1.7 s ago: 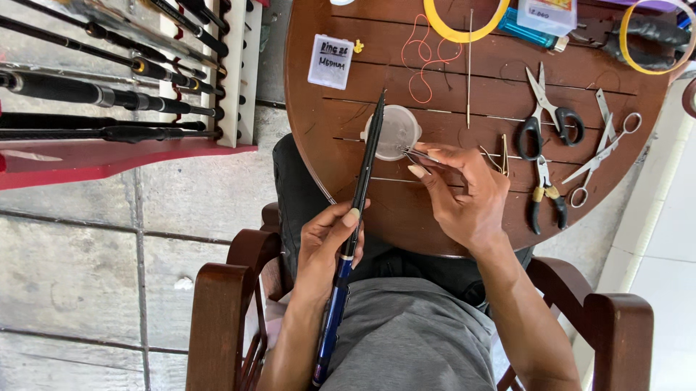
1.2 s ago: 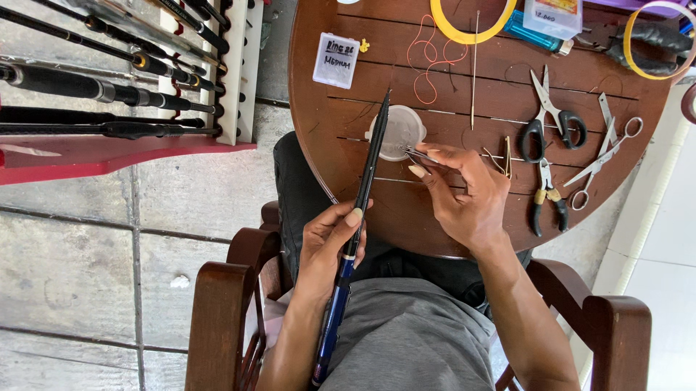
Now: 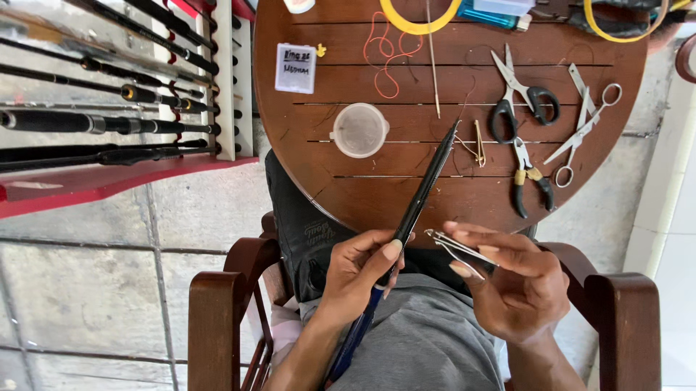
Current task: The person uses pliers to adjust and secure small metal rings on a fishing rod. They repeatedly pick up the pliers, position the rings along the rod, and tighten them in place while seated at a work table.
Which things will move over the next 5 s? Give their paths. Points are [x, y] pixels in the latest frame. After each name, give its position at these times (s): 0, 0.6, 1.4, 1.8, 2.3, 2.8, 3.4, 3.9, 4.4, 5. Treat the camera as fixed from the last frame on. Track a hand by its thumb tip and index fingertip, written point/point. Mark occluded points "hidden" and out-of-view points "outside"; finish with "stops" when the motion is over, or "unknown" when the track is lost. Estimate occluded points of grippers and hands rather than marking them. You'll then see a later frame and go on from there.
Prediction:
black and blue telescopic fishing rod: [378, 287] [394, 294] [391, 292] [390, 293] [391, 293] [392, 293] [398, 294] [400, 296] [400, 295] [404, 286]
silver nail clipper: [462, 252] [466, 264] [456, 261] [456, 260] [457, 261] [457, 260] [467, 258] [466, 263] [474, 259] hidden
left hand: [395, 246]/[406, 236] [413, 252]/[420, 248] [419, 252]/[423, 251] [419, 250]/[424, 249] [419, 249]/[423, 247] [418, 249]/[423, 245] [418, 249]/[425, 249] [418, 251]/[426, 251] [418, 252]/[424, 248] [388, 227]/[414, 229]
right hand: [452, 265]/[488, 250] [464, 282]/[495, 271] [451, 278]/[478, 266] [451, 277]/[478, 266] [452, 275]/[476, 264] [449, 275]/[477, 264] [467, 281]/[498, 267] [460, 287]/[497, 272] [467, 283]/[502, 259] [416, 257]/[410, 267]

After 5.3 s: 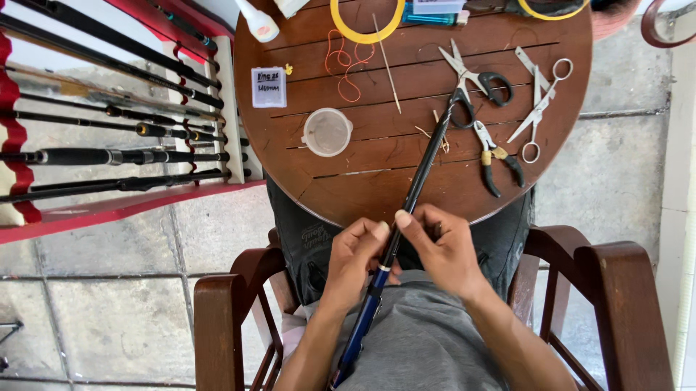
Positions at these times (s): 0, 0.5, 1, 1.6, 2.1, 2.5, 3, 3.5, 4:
black and blue telescopic fishing rod: [384, 268] [403, 264] [387, 259] [352, 235] [354, 239] [351, 238] [352, 238] [338, 235] [329, 234]
silver nail clipper: hidden hidden hidden [448, 189] [436, 182] [428, 181] stops
left hand: [386, 229]/[392, 240] [403, 242]/[412, 235] [384, 231]/[404, 237] [343, 213]/[364, 215] [347, 216]/[369, 217] [344, 215]/[366, 215] [345, 216]/[367, 216] [328, 214]/[351, 212] [321, 215]/[343, 211]
right hand: [394, 217]/[402, 240] [434, 190]/[426, 216] [408, 206]/[399, 210] [443, 192]/[460, 167] [437, 193]/[456, 169] [424, 190]/[444, 179] [425, 188]/[445, 180] [426, 187]/[443, 180] [423, 188]/[442, 172]

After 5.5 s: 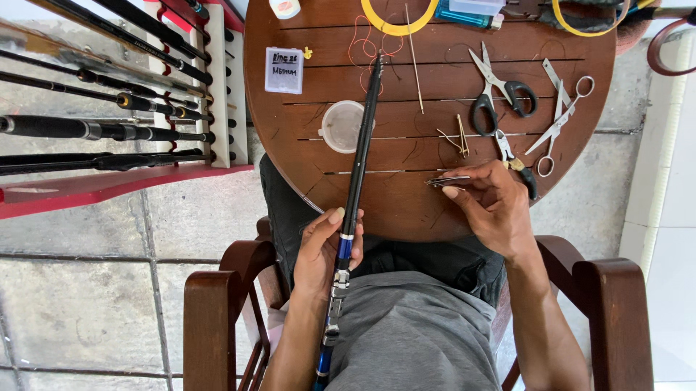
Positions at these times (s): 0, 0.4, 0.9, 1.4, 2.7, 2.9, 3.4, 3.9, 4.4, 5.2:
black and blue telescopic fishing rod: [346, 237] [319, 229] [316, 225] [318, 225] [363, 198] [365, 199] [368, 203] [371, 206] [375, 211] [375, 211]
silver nail clipper: [448, 181] [405, 154] [367, 145] [365, 146] [429, 197] [431, 200] [429, 203] [414, 208] [407, 210] [407, 210]
left hand: [338, 216]/[359, 212] [311, 208]/[331, 202] [308, 208]/[327, 204] [310, 209]/[328, 205] [354, 178]/[373, 174] [358, 180]/[376, 176] [361, 182]/[379, 178] [364, 186]/[382, 182] [368, 190]/[380, 194] [368, 189]/[381, 195]
right hand: [444, 187]/[457, 172] [403, 165]/[422, 151] [359, 153]/[375, 146] [359, 154]/[370, 149] [419, 209]/[451, 205] [420, 212]/[454, 208] [419, 216]/[452, 211] [401, 220]/[438, 214] [391, 223]/[422, 216] [390, 223]/[416, 217]

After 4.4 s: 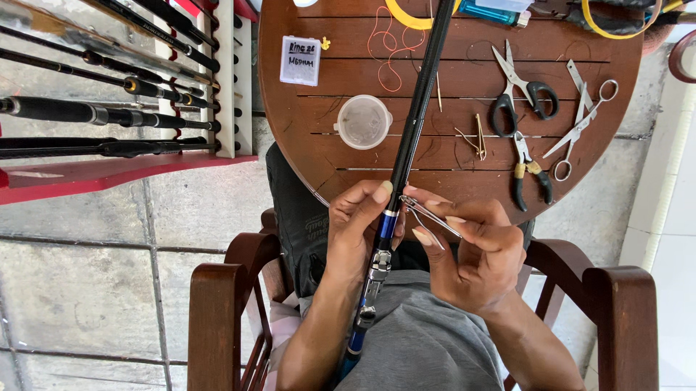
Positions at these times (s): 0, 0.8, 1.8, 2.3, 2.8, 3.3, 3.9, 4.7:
silver nail clipper: [430, 216] [429, 216] [427, 217] [427, 217] [427, 216] [426, 219] [469, 204] [463, 195]
left hand: [385, 192]/[396, 195] [386, 191]/[398, 198] [399, 205]/[400, 189] [401, 205]/[401, 190] [402, 204]/[401, 190] [399, 204]/[399, 191] [396, 205]/[398, 197] [383, 191]/[402, 187]
right hand: [412, 229]/[445, 223] [410, 228]/[439, 224] [417, 229]/[454, 225] [417, 231]/[455, 229] [412, 227]/[452, 226] [418, 233]/[456, 230] [459, 221]/[496, 203] [447, 198]/[468, 186]

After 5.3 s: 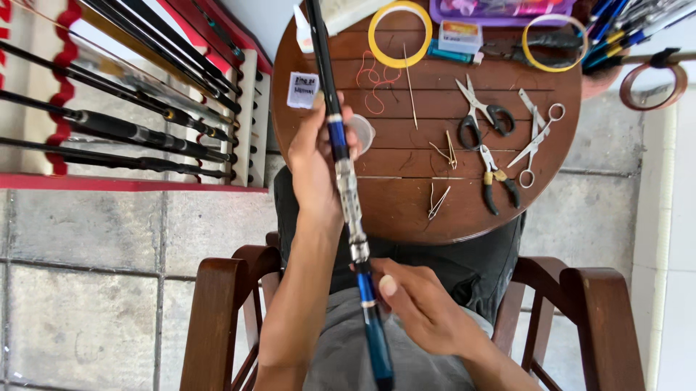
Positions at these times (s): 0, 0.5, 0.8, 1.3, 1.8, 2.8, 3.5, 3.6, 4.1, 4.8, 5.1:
black and blue telescopic fishing rod: [334, 118] [372, 14] [416, 131] [428, 137] [392, 69] [408, 247] stops
left hand: [320, 108]/[341, 98] [358, 1]/[379, 5] outside outside [406, 24]/[422, 27] [411, 251]/[415, 225] [407, 244]/[405, 209] [408, 244]/[407, 210] [408, 244]/[410, 213] stops
right hand: [383, 280]/[351, 270] [466, 343]/[396, 275] [531, 373]/[398, 255] [558, 376]/[398, 243] [384, 320]/[358, 284] [454, 182]/[434, 188] [425, 219]/[408, 224] [425, 220]/[410, 226] [432, 210]/[409, 211] [434, 214]/[414, 214] [431, 218]/[410, 217]

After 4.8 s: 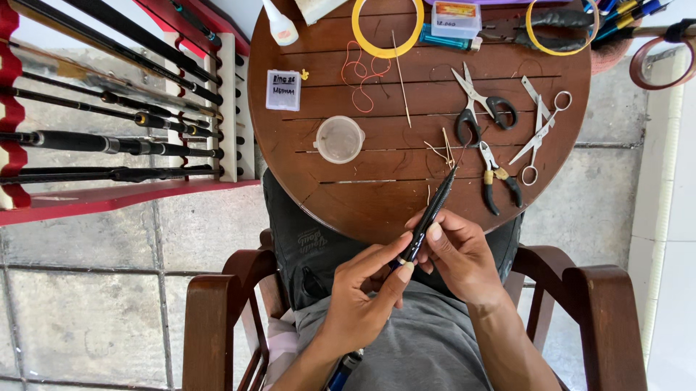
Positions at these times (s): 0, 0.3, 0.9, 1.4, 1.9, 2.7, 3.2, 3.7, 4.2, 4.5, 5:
left hand: [407, 271]/[409, 235] [407, 272]/[409, 234] [410, 272]/[414, 234] [408, 274]/[410, 234] [408, 274]/[409, 230] [412, 275]/[413, 232] [415, 277]/[417, 234] [413, 275]/[415, 232] [415, 275]/[422, 231] stops
right hand: [432, 228]/[410, 227] [429, 233]/[406, 230] [447, 204]/[440, 206] [431, 231]/[408, 226] [430, 233]/[406, 230] [423, 230]/[423, 239] [436, 228]/[418, 228] [433, 233]/[409, 224] [442, 225]/[425, 222] [439, 225]/[427, 221] [444, 221]/[431, 219]

